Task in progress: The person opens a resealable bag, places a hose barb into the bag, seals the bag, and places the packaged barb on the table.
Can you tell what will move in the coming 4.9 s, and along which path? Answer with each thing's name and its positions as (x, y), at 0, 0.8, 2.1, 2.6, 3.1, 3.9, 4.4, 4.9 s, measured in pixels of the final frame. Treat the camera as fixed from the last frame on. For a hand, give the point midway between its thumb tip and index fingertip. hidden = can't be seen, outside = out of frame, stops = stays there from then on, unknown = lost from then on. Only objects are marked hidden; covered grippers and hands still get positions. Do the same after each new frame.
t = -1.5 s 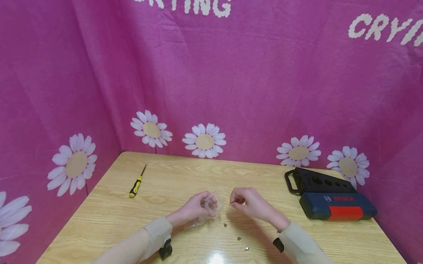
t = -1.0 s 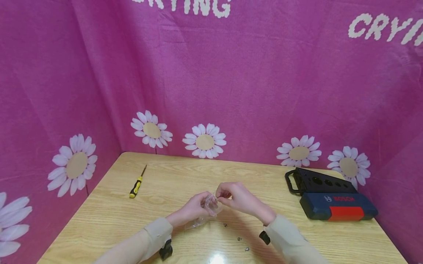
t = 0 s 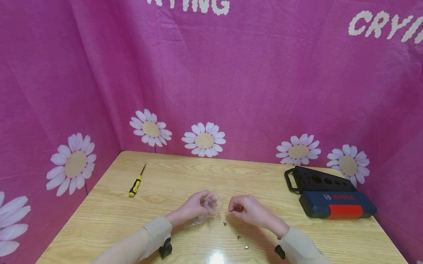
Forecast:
small metal hose barb: (225, 224) (224, 223) (218, 197) (217, 200) hidden hidden hidden hidden
right hand: (233, 209) (227, 220) (223, 194) (222, 196) (237, 209) (239, 232) stops

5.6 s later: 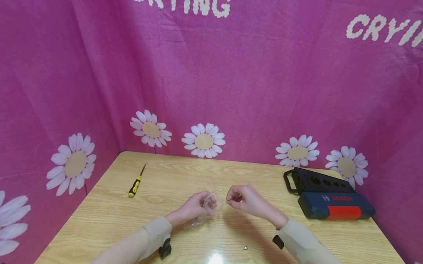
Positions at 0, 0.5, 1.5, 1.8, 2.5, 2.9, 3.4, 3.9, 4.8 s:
small metal hose barb: (227, 202) (214, 199) hidden hidden hidden hidden hidden hidden hidden
small metal hose barb: (245, 248) (245, 248) (245, 248) (245, 248) (245, 248) (239, 233) (232, 205) (216, 198) hidden
right hand: (231, 200) (219, 196) (244, 231) (246, 240) (245, 241) (240, 229) (235, 203) (220, 196) (225, 196)

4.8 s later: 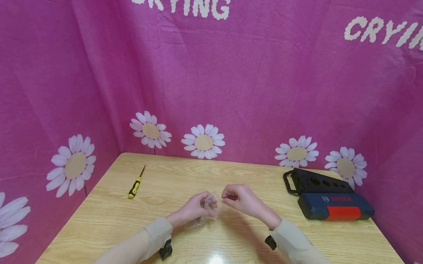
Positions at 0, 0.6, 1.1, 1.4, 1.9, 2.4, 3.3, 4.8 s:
clear resealable plastic bag: (206, 211) (207, 210) (212, 212) (213, 214) (212, 216) (210, 218) (222, 211) (222, 208)
left hand: (218, 205) (218, 202) (220, 199) (219, 194) (218, 191) (216, 188) (215, 188) (219, 186)
right hand: (224, 197) (225, 202) (230, 197) (230, 196) (231, 197) (229, 202) (237, 190) (231, 189)

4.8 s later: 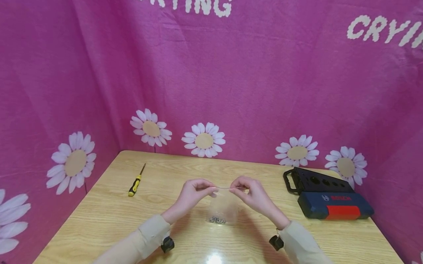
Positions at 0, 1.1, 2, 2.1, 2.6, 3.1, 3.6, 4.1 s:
right hand: (231, 188) (224, 187) (229, 189) (230, 189) (236, 189) (241, 190) (236, 201) (231, 215)

